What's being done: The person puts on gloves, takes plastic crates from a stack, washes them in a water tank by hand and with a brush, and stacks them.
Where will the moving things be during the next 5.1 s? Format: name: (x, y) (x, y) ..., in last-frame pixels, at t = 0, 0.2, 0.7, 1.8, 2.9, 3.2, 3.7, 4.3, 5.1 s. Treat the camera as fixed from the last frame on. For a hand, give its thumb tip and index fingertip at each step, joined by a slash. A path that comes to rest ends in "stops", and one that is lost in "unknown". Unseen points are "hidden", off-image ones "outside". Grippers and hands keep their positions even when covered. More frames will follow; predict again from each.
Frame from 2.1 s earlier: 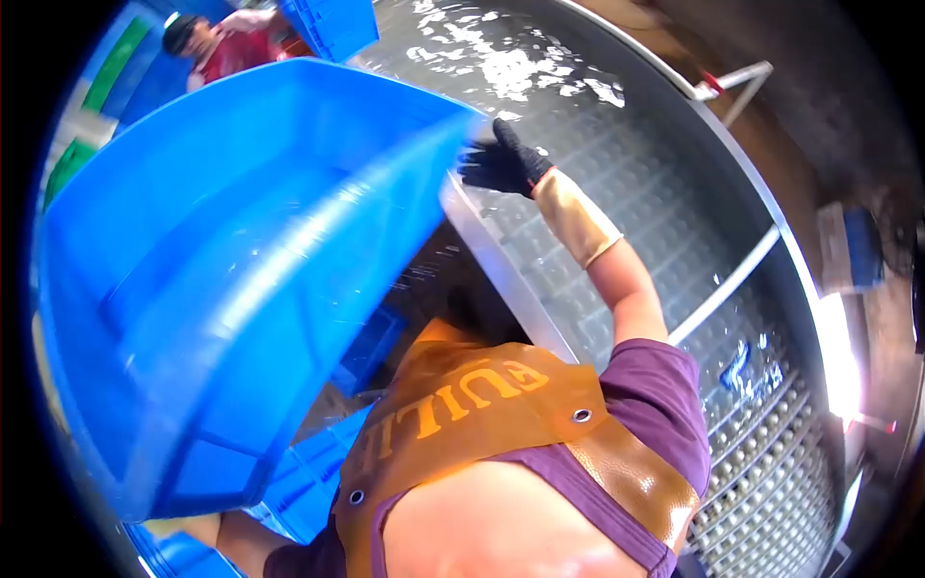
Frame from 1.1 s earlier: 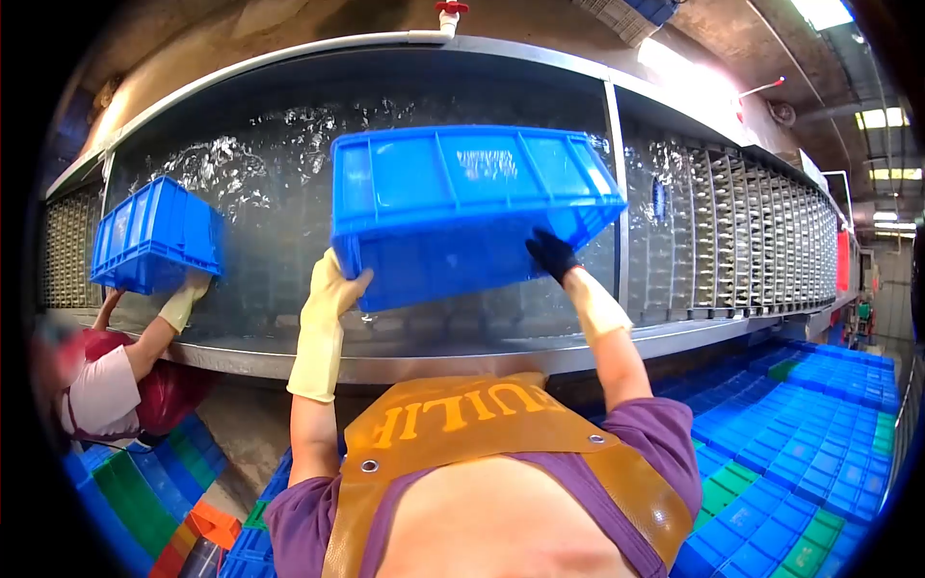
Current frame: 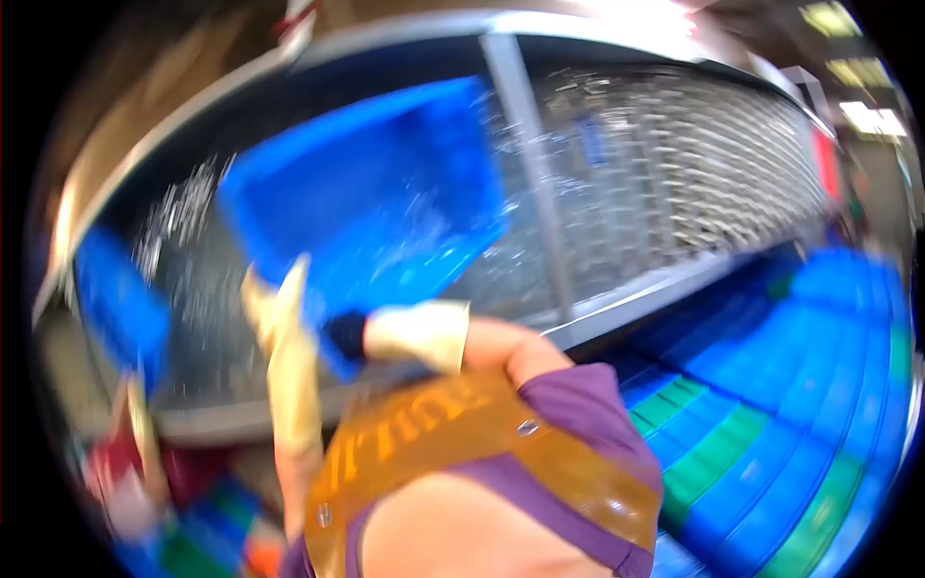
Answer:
blue plastic crate: (369, 217) (341, 199) (328, 190) (318, 245) (365, 448) (411, 428) (413, 450) (399, 450) (399, 450)
blue plastic crate: hidden (622, 564) (622, 564) (622, 564) (622, 564) (622, 564) (622, 564) (622, 564) outside
left hand: (299, 260)/(266, 253) (243, 251)/(235, 240) (310, 290)/(278, 272) (242, 371)/(205, 352) (415, 488)/(411, 487) (427, 452)/(430, 453) (420, 458)/(427, 457) (436, 514)/(430, 509) outside
right hand: (338, 352)/(336, 336) (411, 296)/(405, 284) (414, 324)/(403, 303) (415, 199)/(418, 191) (311, 400)/(274, 402) (305, 392)/(279, 400) (300, 392)/(279, 397) (301, 405)/(277, 416) (303, 385)/(283, 373)

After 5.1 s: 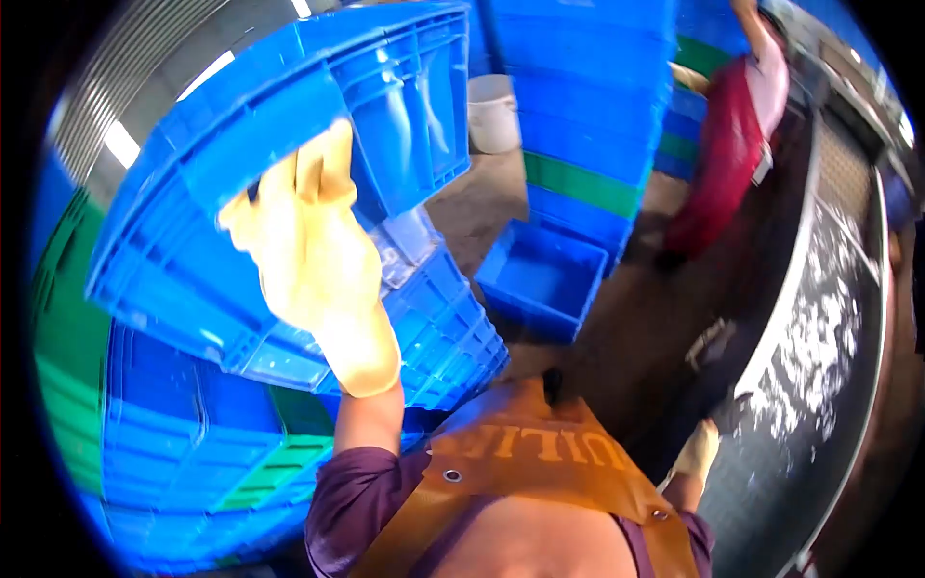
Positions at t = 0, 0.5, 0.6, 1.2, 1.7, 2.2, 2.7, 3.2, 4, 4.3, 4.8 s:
blue plastic crate: (282, 188) (631, 253) (686, 338) (766, 455) (711, 516) (687, 515) (690, 511) (726, 508) (751, 501) (753, 485) (768, 489)
left hand: (266, 204)/(254, 158) (520, 212)/(582, 203) (645, 235)/(701, 253) (853, 308)/(853, 348) (787, 418)/(792, 417) (779, 485)/(786, 472) (786, 514)/(799, 491) (804, 488)/(808, 466) (775, 454)/(796, 436) (771, 430)/(764, 422) (812, 445)/(824, 426)
right hand: (726, 397)/(741, 395) (753, 420)/(757, 414) (786, 449)/(779, 433) outside/(746, 562) (667, 563)/(656, 568) (702, 500)/(704, 516) (694, 553)/(692, 565) (737, 453)/(740, 449) (677, 532)/(681, 537) (718, 445)/(713, 452) (716, 570)/outside

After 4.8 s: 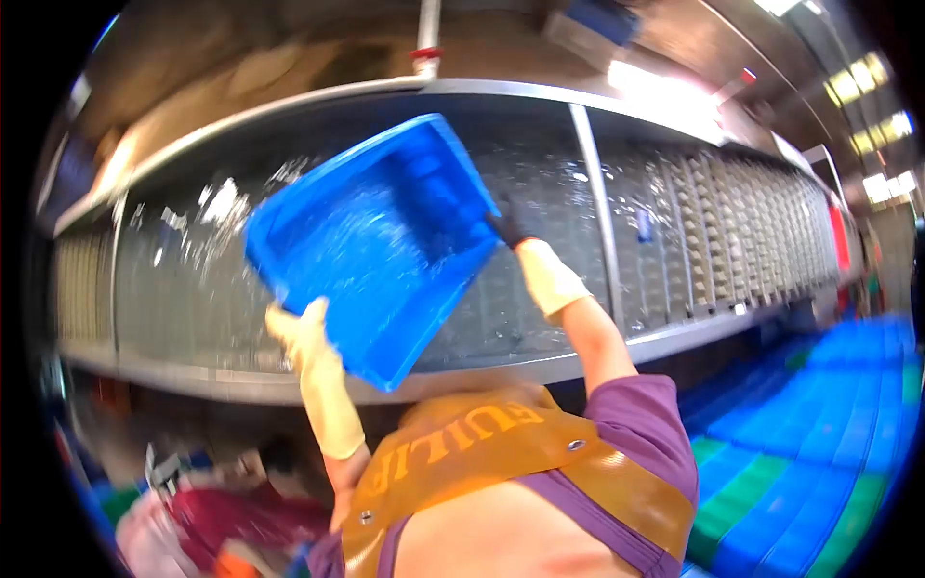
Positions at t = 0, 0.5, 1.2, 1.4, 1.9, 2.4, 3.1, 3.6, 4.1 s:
blue plastic crate: (376, 246) (399, 282) (328, 500) (378, 513) (400, 532) (393, 531) outside outside hidden
left hand: (322, 302)/(288, 290) (434, 417)/(407, 424) (390, 490)/(379, 492) (424, 514)/(419, 514) (419, 513)/(423, 510) (412, 518)/(418, 513) outside outside outside
right hand: (485, 216)/(500, 201) (495, 236)/(493, 240) (339, 346)/(310, 334) (352, 346)/(314, 325) (341, 330)/(310, 307) (338, 334)/(307, 312) (335, 330)/(306, 303) (339, 334)/(310, 301) (345, 331)/(332, 307)

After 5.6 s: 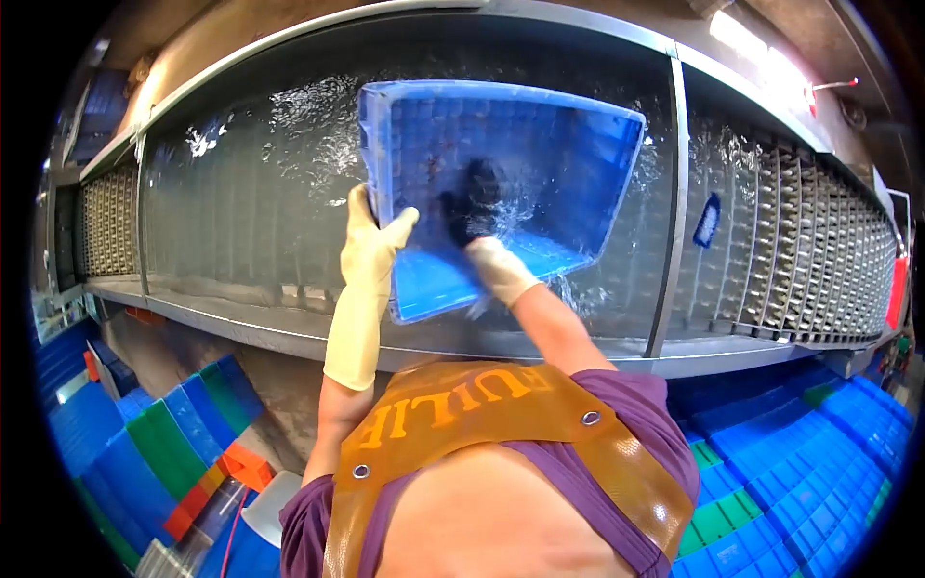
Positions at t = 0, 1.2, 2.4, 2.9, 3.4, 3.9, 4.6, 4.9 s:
faded pale blue plastic crate: (494, 195) (465, 182) (444, 194) (445, 192) (438, 171) (430, 142) (489, 168) (491, 176)
left hand: (412, 209)/(382, 183) (441, 203)/(378, 174) (395, 257)/(343, 223) (390, 240)/(338, 210) (331, 197)/(306, 184) (393, 246)/(318, 246) (451, 315)/(429, 283) (441, 279)/(414, 265)
right hand: (476, 256)/(473, 256) (425, 155)/(442, 112) (309, 186)/(296, 173) (487, 209)/(484, 201) (430, 312)/(416, 286) (493, 265)/(505, 240) (496, 305)/(494, 285) (430, 255)/(419, 248)

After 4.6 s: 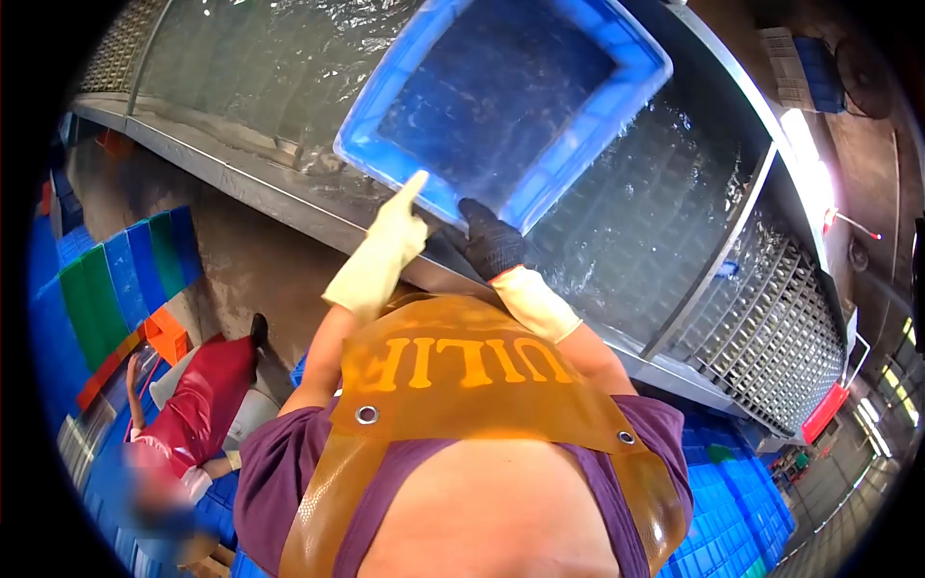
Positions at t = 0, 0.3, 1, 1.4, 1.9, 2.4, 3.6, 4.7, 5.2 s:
faded pale blue plastic crate: (503, 104) (505, 110) (526, 141) (537, 139) (600, 177) (538, 136) (362, 413) (353, 423) (353, 423)
left hand: (421, 214)/(413, 178) (437, 171)/(415, 151) (465, 149)/(448, 111) (493, 164)/(462, 103) (543, 310)/(541, 302) (467, 559)/outside (401, 455)/(412, 448) (447, 479)/(439, 470) (533, 565)/(524, 563)
right hand: (470, 216)/(474, 199) (433, 149)/(424, 140) (552, 90)/(557, 86) (407, 157)/(404, 138) (614, 228)/(613, 230) (622, 215)/(586, 187) (351, 402)/(334, 388) (416, 404)/(410, 392) (478, 389)/(467, 386)

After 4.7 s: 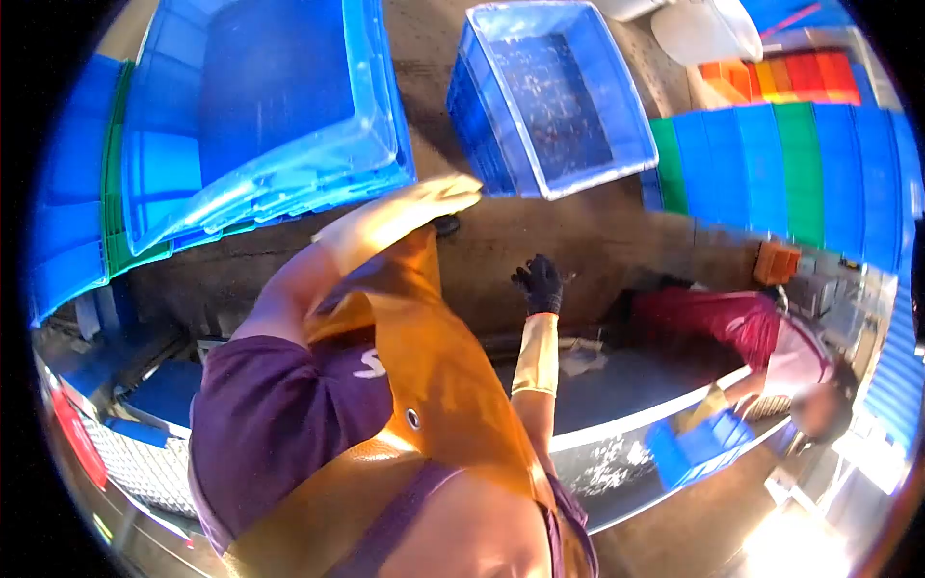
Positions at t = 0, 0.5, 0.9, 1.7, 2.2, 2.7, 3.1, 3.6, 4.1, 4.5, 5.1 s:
blue plastic crate: (260, 116) (261, 94) (266, 63) (283, 73) (300, 81) (259, 91) (409, 102) (569, 358) (548, 511) (471, 481) (463, 487)
left hand: (470, 195)/(474, 180) (209, 224)/(222, 191) (228, 196)/(249, 186) (263, 202)/(272, 174) (299, 201)/(297, 180) (167, 248)/(162, 213) (253, 445)/(268, 396) (656, 515)/(656, 508) (594, 526)/(607, 519) (554, 493)/(553, 494) (520, 530)/(531, 519)
right hand: (534, 261)/(535, 254) (463, 289)/(472, 278) (485, 282)/(490, 275) (336, 236)/(326, 179) (371, 189)/(347, 142) (439, 259)/(453, 222) (562, 293)/(562, 275) (606, 477)/(611, 465) (474, 543)/(477, 543) (412, 510)/(401, 496) (524, 499)/(520, 504)

